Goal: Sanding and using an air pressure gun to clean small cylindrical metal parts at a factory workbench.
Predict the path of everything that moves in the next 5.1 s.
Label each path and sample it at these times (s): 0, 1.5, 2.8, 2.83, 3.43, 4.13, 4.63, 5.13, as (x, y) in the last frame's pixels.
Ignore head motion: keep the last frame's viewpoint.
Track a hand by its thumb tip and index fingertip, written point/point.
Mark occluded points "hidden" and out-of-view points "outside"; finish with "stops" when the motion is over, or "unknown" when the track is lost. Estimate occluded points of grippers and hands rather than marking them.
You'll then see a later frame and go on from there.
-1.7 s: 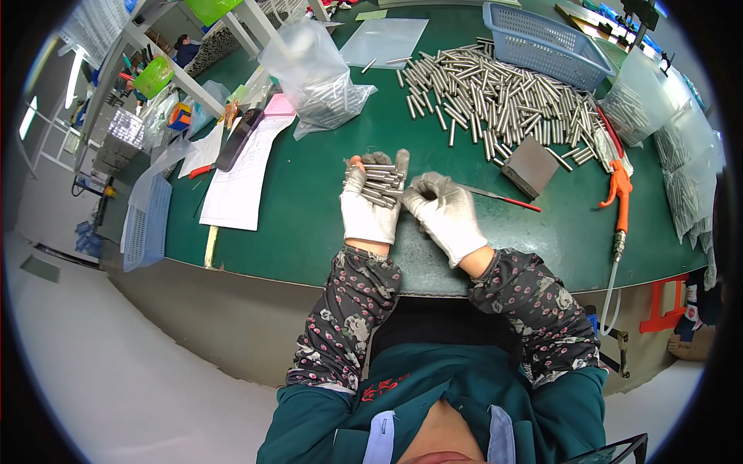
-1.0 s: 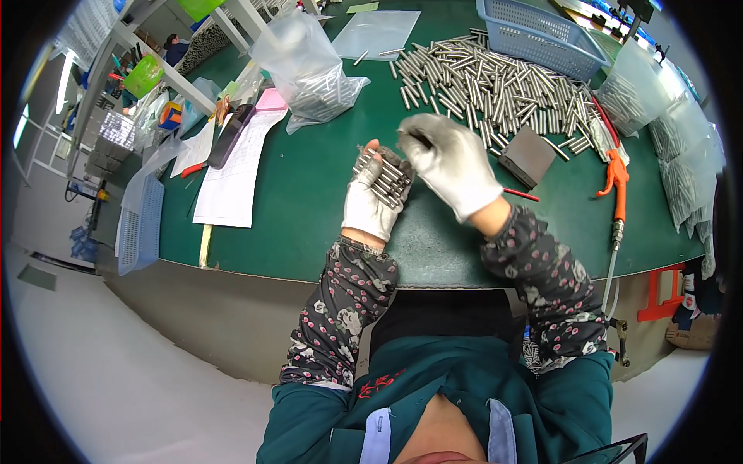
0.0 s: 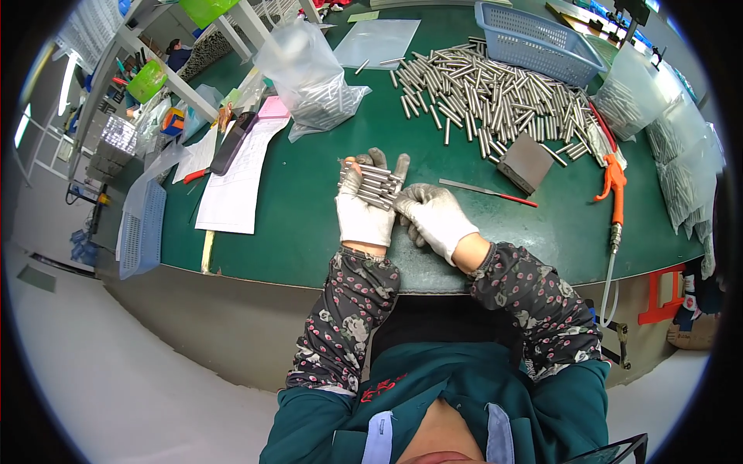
bundle of small metal rods: (371, 184) (385, 184) (391, 184) (393, 183) (392, 183) (434, 193) (436, 209) (437, 206)
left hand: (348, 165)/(349, 159) (381, 166)/(376, 157) (392, 167)/(381, 155) (392, 167)/(381, 155) (378, 165)/(375, 155) (456, 217)/(442, 155) (454, 224)/(422, 143) (461, 222)/(415, 142)
right hand: (395, 201)/(398, 210) (408, 212)/(403, 196) (400, 212)/(410, 211) (400, 212)/(410, 212) (462, 203)/(460, 201) (456, 195)/(454, 186) (471, 196)/(467, 185) (454, 202)/(454, 191)

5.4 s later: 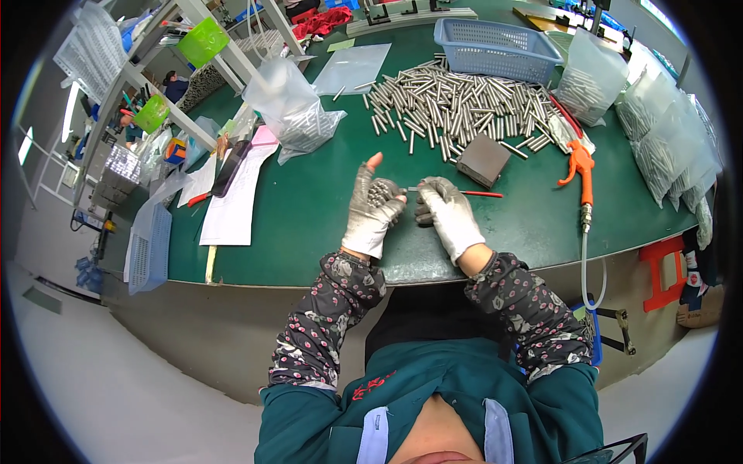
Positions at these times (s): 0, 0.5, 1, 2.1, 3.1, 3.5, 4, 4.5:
bundle of small metal rods: (381, 193) (411, 204) (410, 210) (414, 206) (416, 208) (415, 214) stops
thin metal file with red handle: (454, 191) (454, 191) (454, 191) (454, 191) (458, 181) (463, 202) (443, 212) (462, 198)
left hand: (407, 207)/(377, 155) (436, 218)/(393, 150) (429, 219)/(420, 184) (420, 223)/(417, 194) (421, 223)/(418, 196) (423, 232)/(421, 202) stops
right hand: (419, 187)/(414, 186) (424, 174)/(397, 178) (419, 187)/(403, 186) (472, 177)/(479, 140) (454, 184)/(451, 184) (448, 202)/(467, 205) (433, 209)/(450, 205) (447, 201)/(461, 200)

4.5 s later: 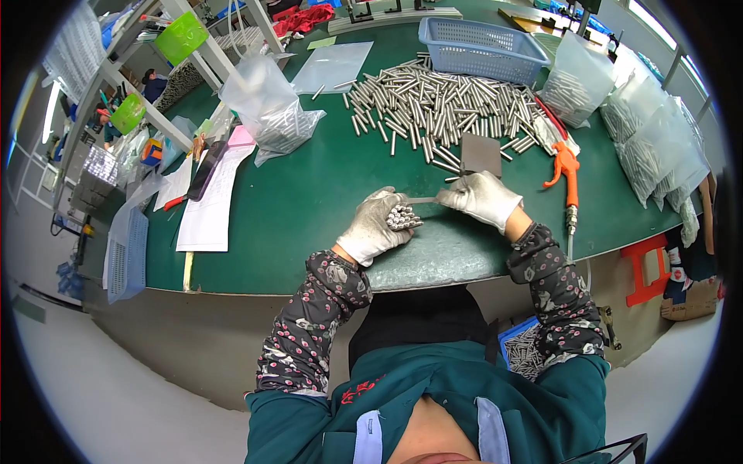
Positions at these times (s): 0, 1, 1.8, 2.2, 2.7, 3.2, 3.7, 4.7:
thin metal file with red handle: (447, 200) (417, 216) (446, 193) (448, 192) (440, 185) (426, 192) (433, 186) (457, 166)
left hand: (407, 237)/(406, 205) (427, 236)/(422, 205) (421, 234)/(414, 202) stops
right hand: (432, 202)/(446, 201) (405, 220)/(416, 208) (433, 196)/(436, 190) (435, 198)/(436, 189) (427, 193)/(430, 183) (417, 203)/(418, 195) (420, 198)/(424, 188) (436, 186)/(437, 179)

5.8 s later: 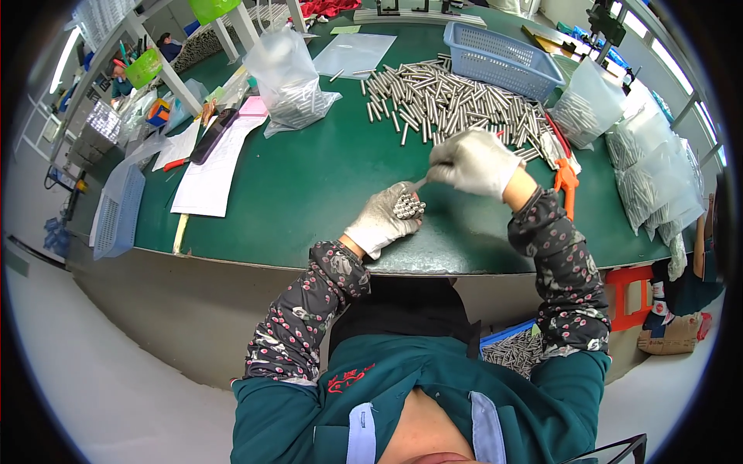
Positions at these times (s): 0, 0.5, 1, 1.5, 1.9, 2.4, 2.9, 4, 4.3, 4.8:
thin metal file with red handle: (454, 161) (451, 163) (433, 172) (448, 160) (438, 173) (458, 169) (453, 170) (469, 174) (464, 182) (465, 197)
left hand: (419, 225)/(417, 195) (419, 226)/(416, 204) (420, 226)/(418, 197) (417, 229)/(415, 199) (416, 230)/(414, 197) (415, 230)/(405, 183) (417, 229)/(410, 181) (417, 231)/(416, 193) stops
right hand: (426, 185)/(432, 176) (428, 180)/(432, 172) (419, 186)/(423, 175) (429, 179)/(432, 168) (425, 183)/(428, 175) (430, 179)/(436, 173) (430, 177)/(438, 172) (443, 181)/(447, 175) (439, 187)/(444, 183) (447, 197)/(453, 191)

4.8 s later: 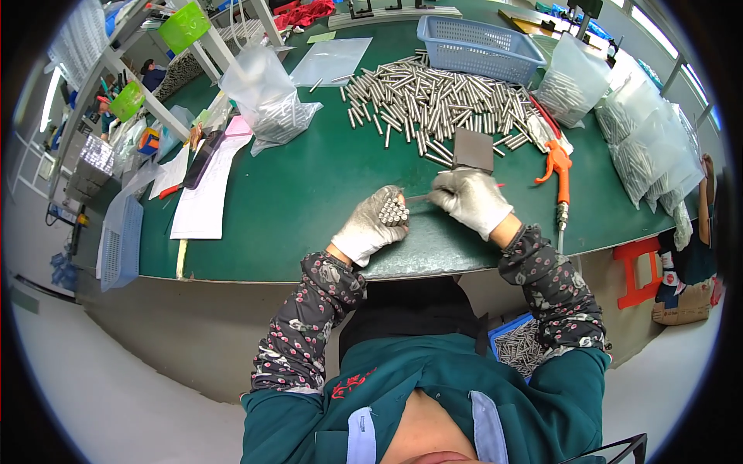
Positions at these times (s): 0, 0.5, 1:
thin metal file with red handle: (453, 193) (460, 215) (460, 215)
right hand: (435, 195)/(440, 188) (460, 173)/(466, 126) (454, 185)/(465, 143)

